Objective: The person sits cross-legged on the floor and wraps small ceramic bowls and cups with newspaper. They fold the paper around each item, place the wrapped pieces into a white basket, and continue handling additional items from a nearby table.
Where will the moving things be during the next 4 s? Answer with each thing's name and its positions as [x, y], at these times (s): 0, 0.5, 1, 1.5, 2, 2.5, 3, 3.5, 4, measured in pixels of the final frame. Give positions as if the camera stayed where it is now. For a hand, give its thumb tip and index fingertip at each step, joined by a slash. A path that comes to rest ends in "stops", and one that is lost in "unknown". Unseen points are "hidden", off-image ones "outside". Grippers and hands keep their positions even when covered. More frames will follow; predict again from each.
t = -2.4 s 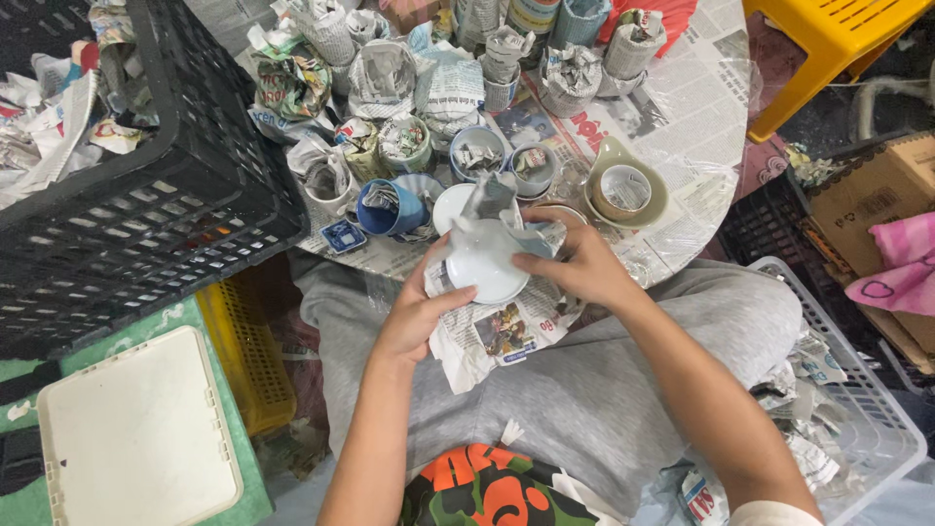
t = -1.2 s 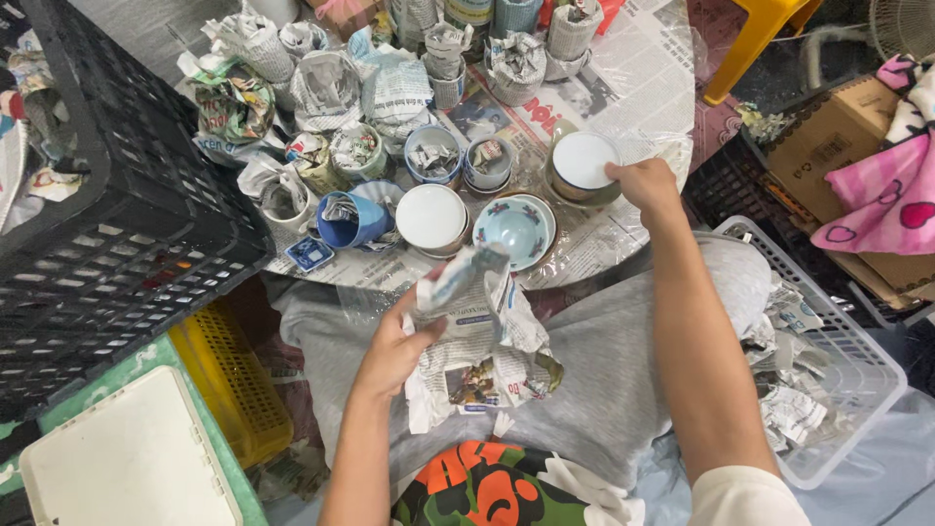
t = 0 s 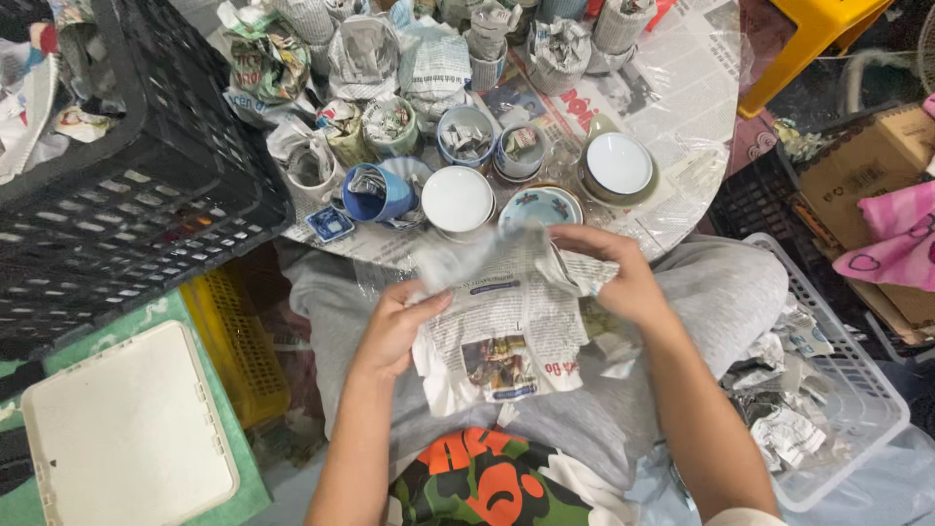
newspaper sheet with colour photo and blue panel: [500, 324] [526, 362] [542, 390] [527, 313] [519, 310] [509, 280] [526, 307] [518, 300] [532, 352]
left hand: [450, 298]/[456, 286] [411, 392]/[448, 360] [505, 371]/[531, 364] [486, 307]/[500, 293] [458, 277]/[481, 257] [488, 299]/[477, 264] [502, 338]/[516, 325] [472, 314]/[484, 314] [512, 370]/[516, 356]
right hand: [558, 280]/[550, 236] [616, 297]/[623, 305] [582, 263]/[567, 243] [549, 294]/[539, 271] [581, 300]/[537, 293] [542, 297]/[534, 241] [550, 298]/[544, 235] [554, 299]/[543, 287] [554, 308]/[537, 294]

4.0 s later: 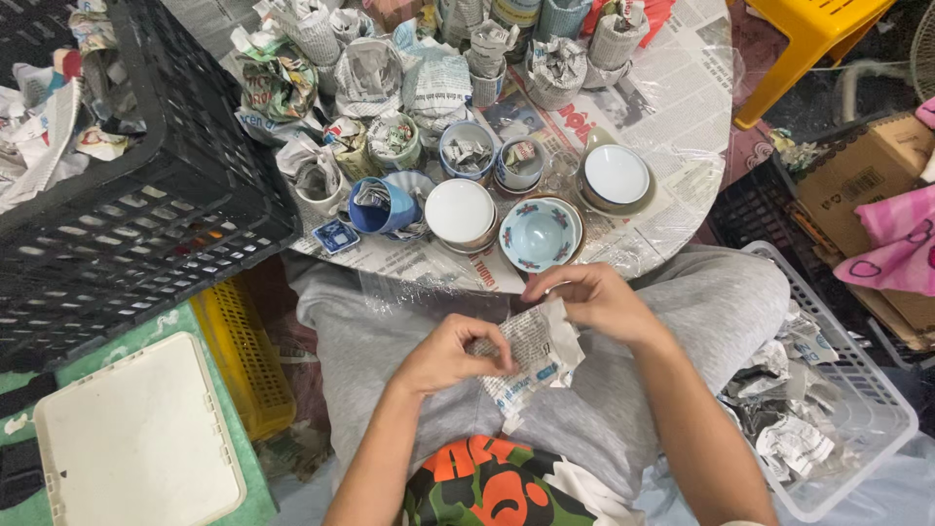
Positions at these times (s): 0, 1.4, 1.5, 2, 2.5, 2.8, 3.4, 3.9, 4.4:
newspaper sheet with colour photo and blue panel: [529, 357] [510, 330] [522, 332] [774, 368] hidden hidden hidden hidden hidden
left hand: [510, 374]/[514, 361] [487, 319]/[503, 312] [501, 323]/[521, 314] [546, 334]/[558, 313] [530, 334]/[537, 317] [519, 331]/[527, 314] [436, 304]/[444, 285] [415, 302]/[422, 285] [413, 302]/[423, 285]
right hand: [549, 312]/[533, 299] [545, 347]/[513, 321] [562, 347]/[534, 318] [774, 371]/[782, 365] [693, 338]/[701, 331] [705, 305]/[713, 286] [544, 190]/[543, 173] [441, 92]/[439, 88] [437, 86]/[455, 78]

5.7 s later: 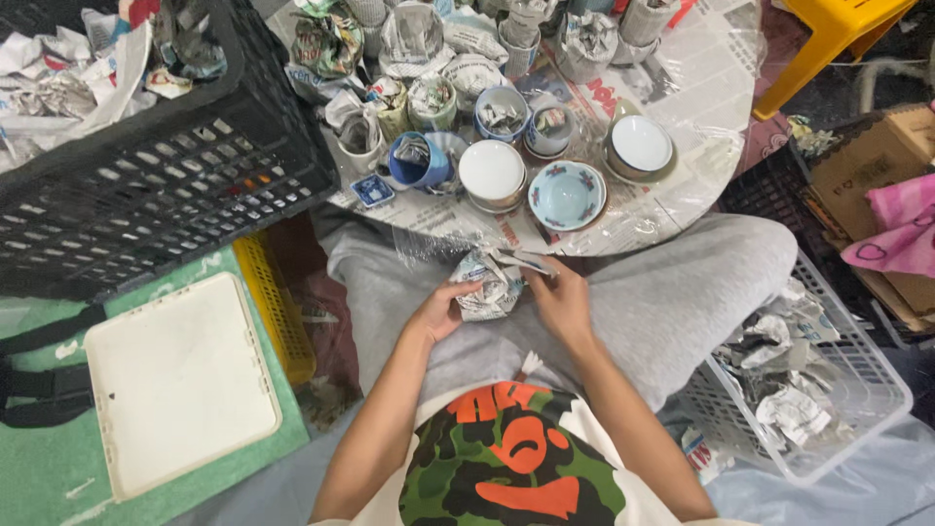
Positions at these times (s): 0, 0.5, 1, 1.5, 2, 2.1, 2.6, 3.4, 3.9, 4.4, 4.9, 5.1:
newspaper sheet with blue headlines: [488, 283] [491, 292] [494, 279] [487, 306] [506, 302] [504, 301] [495, 298] [498, 286] [494, 293] [498, 295] [500, 287] [487, 289]
left hand: [475, 285]/[488, 270] [478, 304]/[481, 277] [467, 313]/[474, 269] [466, 294]/[485, 285] [474, 297]/[485, 285] [471, 292]/[484, 284] [483, 315]/[474, 271] [450, 270]/[475, 268] [470, 300]/[475, 279] [460, 309]/[476, 277] [461, 284]/[463, 271] [456, 276]/[468, 270]
right hand: [529, 273]/[528, 261] [533, 279]/[525, 274] [539, 265]/[528, 264] [510, 312]/[495, 291] [539, 261]/[533, 256] [536, 261]/[533, 253] [508, 295]/[506, 278] [522, 278]/[520, 270] [519, 323]/[510, 264] [533, 278]/[537, 261] [537, 275]/[566, 264] [516, 306]/[517, 290]

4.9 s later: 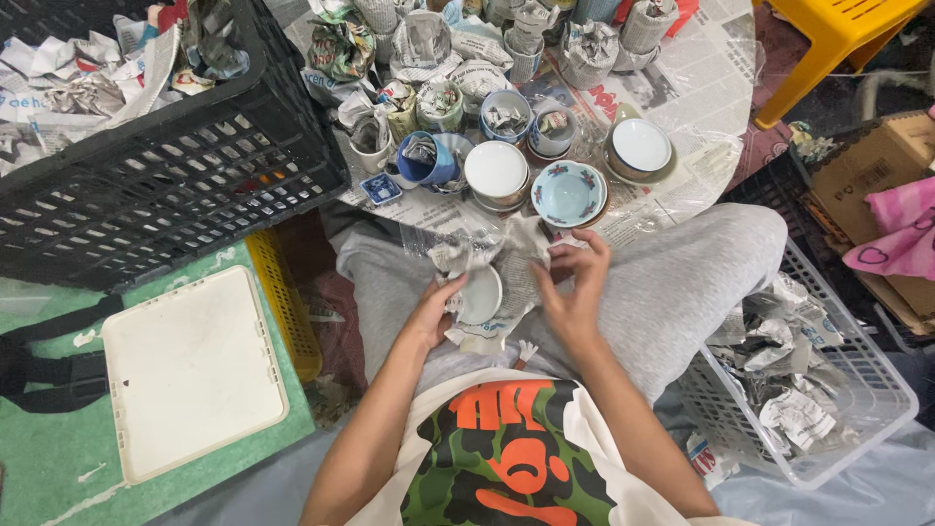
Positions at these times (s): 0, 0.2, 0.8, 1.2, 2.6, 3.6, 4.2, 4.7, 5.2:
newspaper sheet with blue headlines: [500, 285] [488, 287] [485, 300] [501, 303] [514, 304] [504, 288] [531, 324] [535, 353] [535, 284]
small pale white ceramic saucer: [476, 294] [477, 296] [500, 273] [515, 159] [506, 160] stops
left hand: [460, 280]/[463, 268] [455, 272]/[468, 267] [452, 279]/[455, 265] [463, 291]/[471, 272] [466, 305]/[491, 275] [460, 303]/[458, 283] [444, 328]/[465, 284] [486, 346]/[492, 340] [516, 310]/[526, 268]
right hand: [534, 268]/[562, 257] [513, 299]/[514, 283] [529, 272]/[524, 273] [543, 158]/[548, 161] [541, 180]/[546, 172] [554, 259]/[549, 246] [562, 290]/[559, 286] [567, 313]/[570, 321] [605, 257]/[575, 220]

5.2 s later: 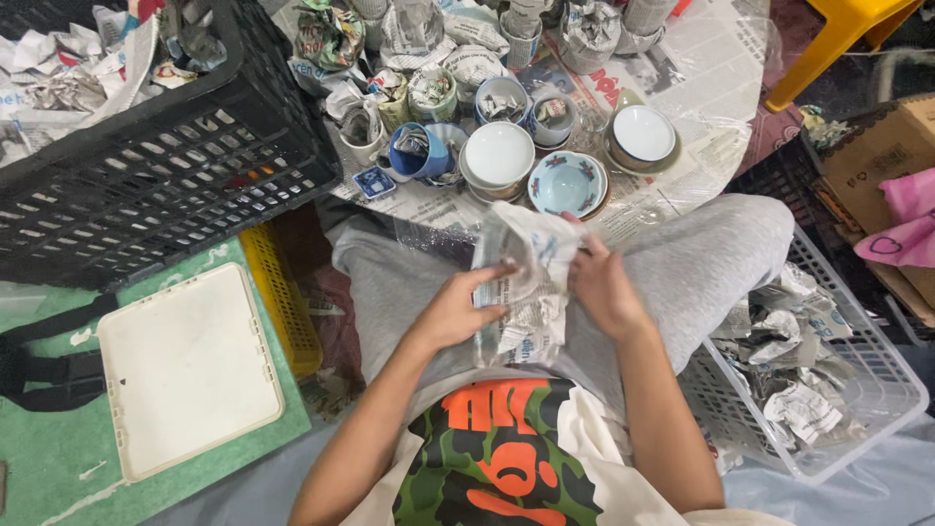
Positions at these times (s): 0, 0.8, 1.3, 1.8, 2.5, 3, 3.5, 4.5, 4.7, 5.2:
newspaper sheet with blue headlines: [523, 286] [516, 288] [513, 293] [493, 298] [495, 291] [513, 267] [516, 276] [512, 275] [501, 273] [520, 317]
left hand: [504, 313]/[515, 269] [501, 319]/[492, 252] [504, 305]/[507, 254] [462, 266]/[480, 252] [481, 289]/[483, 258] [479, 285]/[497, 272] [503, 296]/[508, 288] [478, 266]/[458, 244] [474, 269]/[456, 239] [496, 338]/[515, 317]
right hand: [594, 259]/[565, 219] [534, 290]/[535, 246] [531, 328]/[527, 247] [523, 322]/[511, 283] [526, 323]/[521, 299] [539, 281]/[538, 266] [541, 285]/[538, 262] [550, 280]/[571, 249] [539, 291]/[542, 286] [538, 291]/[549, 262]

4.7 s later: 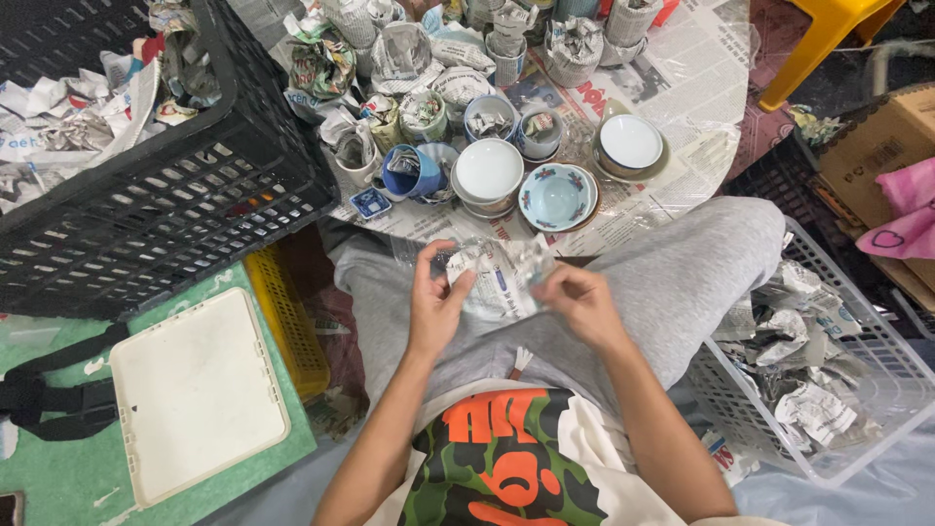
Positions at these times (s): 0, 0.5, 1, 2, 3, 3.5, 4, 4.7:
newspaper sheet with blue headlines: [498, 279] [518, 322] [499, 290] [525, 319] [530, 307] [783, 361] hidden hidden
left hand: [471, 276]/[452, 247] [494, 343]/[513, 322] [495, 313]/[491, 265] [510, 345]/[523, 326] [515, 314]/[525, 304] [635, 362]/[637, 349] [623, 363]/[627, 353] [593, 337]/[598, 328]
right hand: [537, 295]/[540, 291] [535, 295]/[544, 266] [523, 323]/[524, 252] [531, 298]/[529, 262] [536, 313]/[534, 285] [790, 369]/[795, 356] [744, 355]/[736, 348] [774, 305]/[800, 306]

